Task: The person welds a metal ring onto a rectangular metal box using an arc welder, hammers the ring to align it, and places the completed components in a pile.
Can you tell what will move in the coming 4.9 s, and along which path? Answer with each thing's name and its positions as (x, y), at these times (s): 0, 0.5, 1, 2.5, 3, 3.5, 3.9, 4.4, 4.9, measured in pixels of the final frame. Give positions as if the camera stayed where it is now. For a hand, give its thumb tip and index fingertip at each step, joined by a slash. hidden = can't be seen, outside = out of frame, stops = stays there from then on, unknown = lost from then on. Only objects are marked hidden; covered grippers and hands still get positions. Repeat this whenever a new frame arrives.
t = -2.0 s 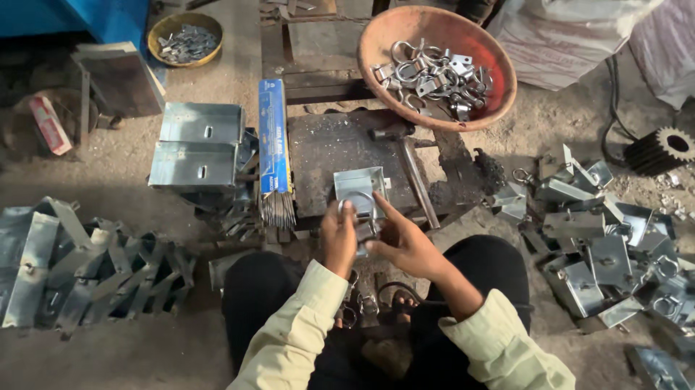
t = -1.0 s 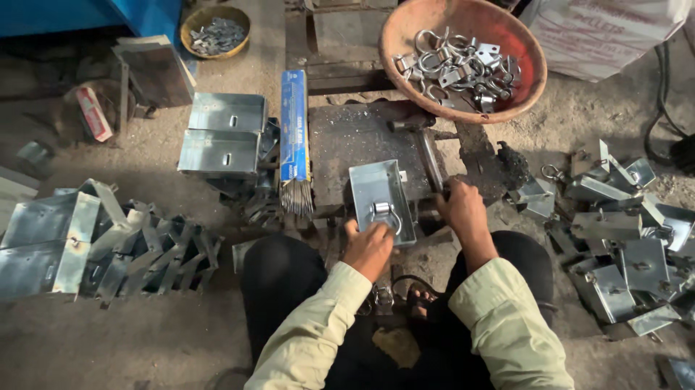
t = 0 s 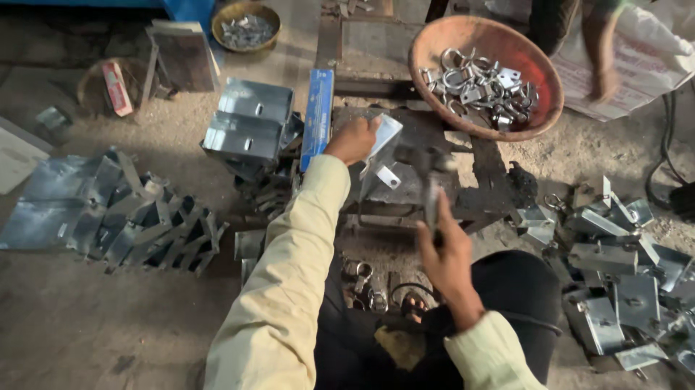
rectangular metal box: (376, 155) (373, 141) (365, 144) (385, 157) (387, 150) stops
metal-handled hammer: (430, 195) (416, 176) (446, 167) stops
red and black electrode holder: hidden hidden hidden (514, 202) (442, 198) (439, 205) stops
left hand: (377, 117)/(367, 132) (375, 116)/(366, 133) (334, 152)/(340, 163) (385, 145)/(384, 141) stops
right hand: (420, 223)/(440, 187) (418, 201)/(424, 169) (479, 182)/(479, 167) (494, 221)/(521, 200) (414, 215)/(453, 200) (409, 223)/(447, 207) stops

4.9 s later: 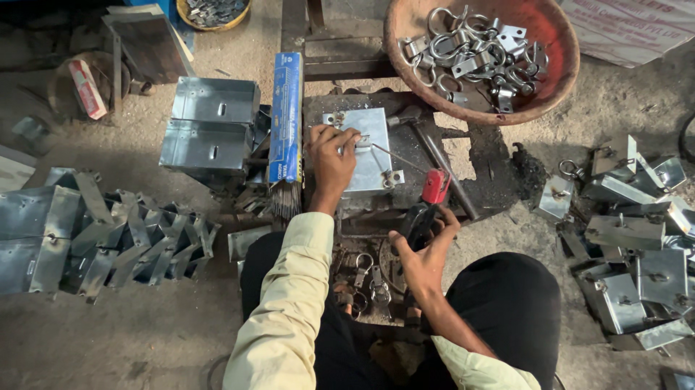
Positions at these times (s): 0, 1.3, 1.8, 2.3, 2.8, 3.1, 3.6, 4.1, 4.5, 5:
rectangular metal box: (361, 149) (361, 149) (361, 149) (361, 149) (361, 149) (361, 149) (361, 149) (361, 149) (361, 155) (362, 192)
red and black electrode holder: (426, 207) (423, 198) (423, 200) (425, 201) (422, 201) (421, 205) (597, 265) hidden hidden hidden
left hand: (356, 137)/(358, 132) (351, 135)/(356, 129) (350, 140)/(358, 128) (355, 135)/(357, 129) (355, 136)/(359, 133) (355, 139)/(359, 132) (357, 136)/(357, 131) (394, 193)/(332, 176) (396, 195)/(328, 177) (313, 232)/(379, 223)
right hand: (394, 234)/(439, 207) (391, 229)/(435, 201) (391, 227)/(432, 199) (393, 226)/(438, 200) (390, 228)/(435, 199) (390, 231)/(433, 202) (629, 276)/(590, 246) (569, 314)/(568, 328) (546, 307)/(551, 294) (416, 273)/(445, 240)

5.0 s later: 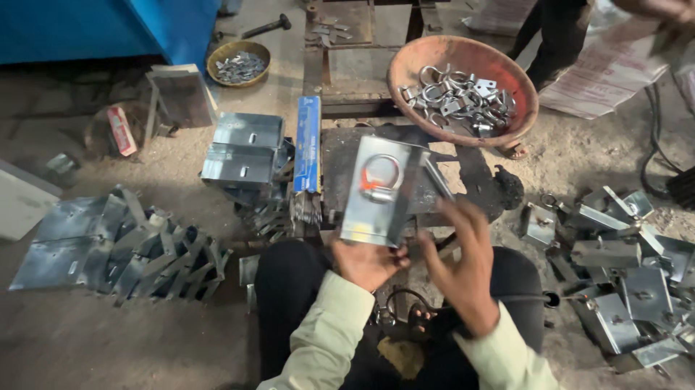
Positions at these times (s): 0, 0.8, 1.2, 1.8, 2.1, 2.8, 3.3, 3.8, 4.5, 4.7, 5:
rectangular metal box: (381, 191) (397, 201) (406, 174) (392, 183) stops
metal ring with tab: (380, 177) (394, 205) hidden hidden hidden hidden hidden hidden hidden hidden hidden
red and black electrode holder: hidden hidden hidden (569, 271) (521, 203) (469, 220) (454, 222) (453, 218) (457, 211) stops
left hand: (342, 223)/(393, 218) (348, 236)/(405, 231) (378, 212)/(375, 192) (362, 211)/(349, 165) (390, 278)/(386, 269) (404, 327)/(400, 311) (405, 325)/(406, 306) (402, 323)/(404, 308) (432, 329)/(438, 333) (430, 337)/(439, 338) (435, 341)/(447, 338)
right hand: (424, 236)/(443, 205) (413, 224)/(424, 178) (629, 334)/(600, 338) (595, 275)/(584, 259) (515, 213)/(530, 201) (437, 238)/(483, 217) (427, 241)/(467, 217) (429, 240)/(464, 213) (438, 233)/(468, 203) stops

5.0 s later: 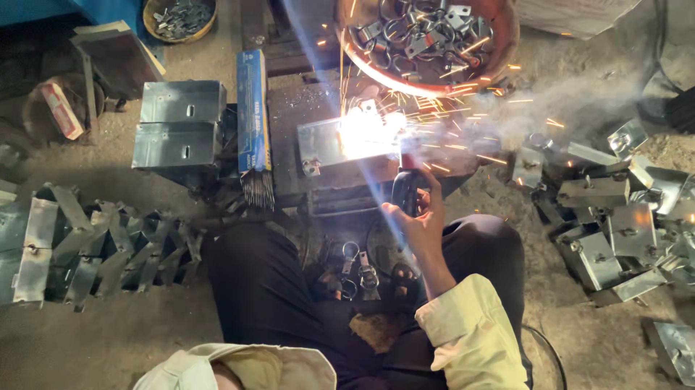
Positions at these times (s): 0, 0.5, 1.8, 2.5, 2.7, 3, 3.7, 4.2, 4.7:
rectangular metal box: (342, 144) (342, 144) (342, 144) (342, 144) (342, 144) (342, 144) (342, 144) (342, 152) (315, 151)
red and black electrode holder: (408, 180) (428, 180) (292, 212) (293, 211) (300, 211) (297, 209) (580, 247) hidden hidden
left hand: (367, 358)/(381, 352) (366, 302)/(367, 282) (373, 278)/(375, 263) (372, 278)/(373, 263) (372, 276)/(374, 262) (373, 276)/(375, 262) (313, 226)/(318, 213) (319, 193)/(291, 135) (289, 165)/(289, 155)
right hand: (388, 206)/(420, 168) (425, 209)/(437, 178) (311, 244)/(297, 211) (310, 238)/(296, 207) (317, 239)/(304, 207) (314, 237)/(301, 207) (608, 265)/(571, 246) (516, 289)/(529, 287) (353, 309)/(351, 299)

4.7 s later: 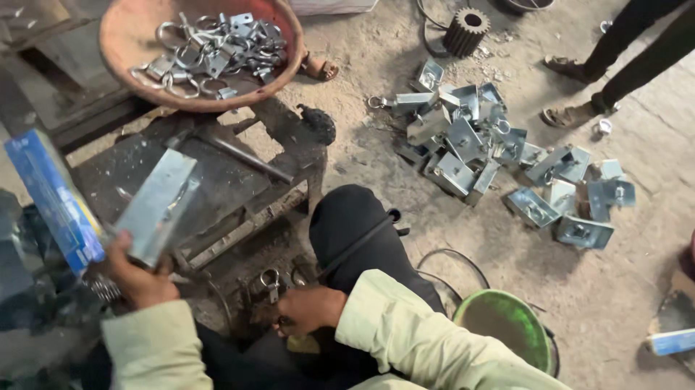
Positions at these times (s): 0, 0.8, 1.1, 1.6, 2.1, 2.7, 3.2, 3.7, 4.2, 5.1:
rectangular metal box: hidden hidden (164, 372) (164, 372) (187, 361) outside (97, 261) (201, 241) (189, 229) (187, 242)
left hand: (132, 235)/(128, 225) outside/(93, 382) outside (194, 370)/(189, 368) (186, 377)/(184, 377) outside (79, 259)/(81, 255) (249, 240)/(208, 209) (236, 222)/(198, 193) (197, 221)/(191, 213)
right hand: (281, 331)/(275, 325) (297, 313)/(286, 301) (312, 298)/(297, 287) (317, 286)/(300, 278) (311, 286)/(293, 278) (277, 325)/(264, 313) (276, 328)/(262, 313) (259, 203)/(253, 202) (195, 69)/(204, 49) (199, 201)/(191, 198)

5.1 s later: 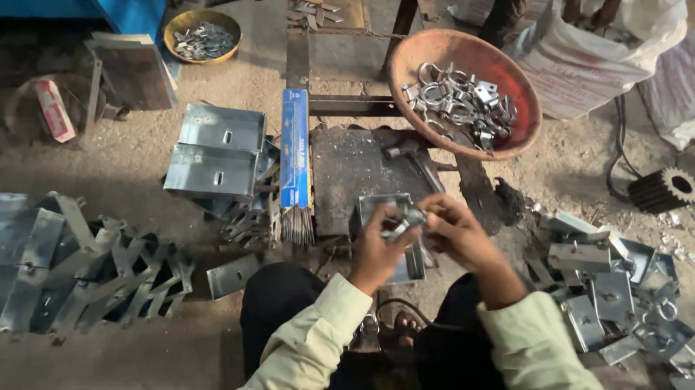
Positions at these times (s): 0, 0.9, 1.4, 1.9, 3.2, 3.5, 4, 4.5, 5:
metal-handled hammer: (421, 171) (421, 171) (426, 186) (455, 281) (446, 241) (508, 252) (433, 221) (429, 224) (437, 204)
rectangular metal box: (391, 238) (394, 245) (389, 243) (390, 237) (374, 191) (366, 180) (368, 178) (369, 183) (360, 188)
metal ring with tab: (404, 221) (388, 241) (392, 257) (394, 246) hidden hidden hidden hidden hidden
left hand: (414, 230)/(406, 219) (397, 244)/(391, 237) (405, 299)/(401, 273) (396, 290)/(398, 273) (373, 162)/(362, 180) (359, 147)/(351, 161) (362, 141)/(354, 153) (365, 145)/(355, 159) (336, 214)/(325, 223)
right hand: (427, 216)/(417, 208) (395, 245)/(395, 235) (443, 229)/(451, 224) (446, 335)/(448, 309) (446, 267)/(456, 240) (483, 304)/(510, 280) (431, 267)/(438, 240) (426, 227)/(428, 205) (555, 264)/(546, 262)

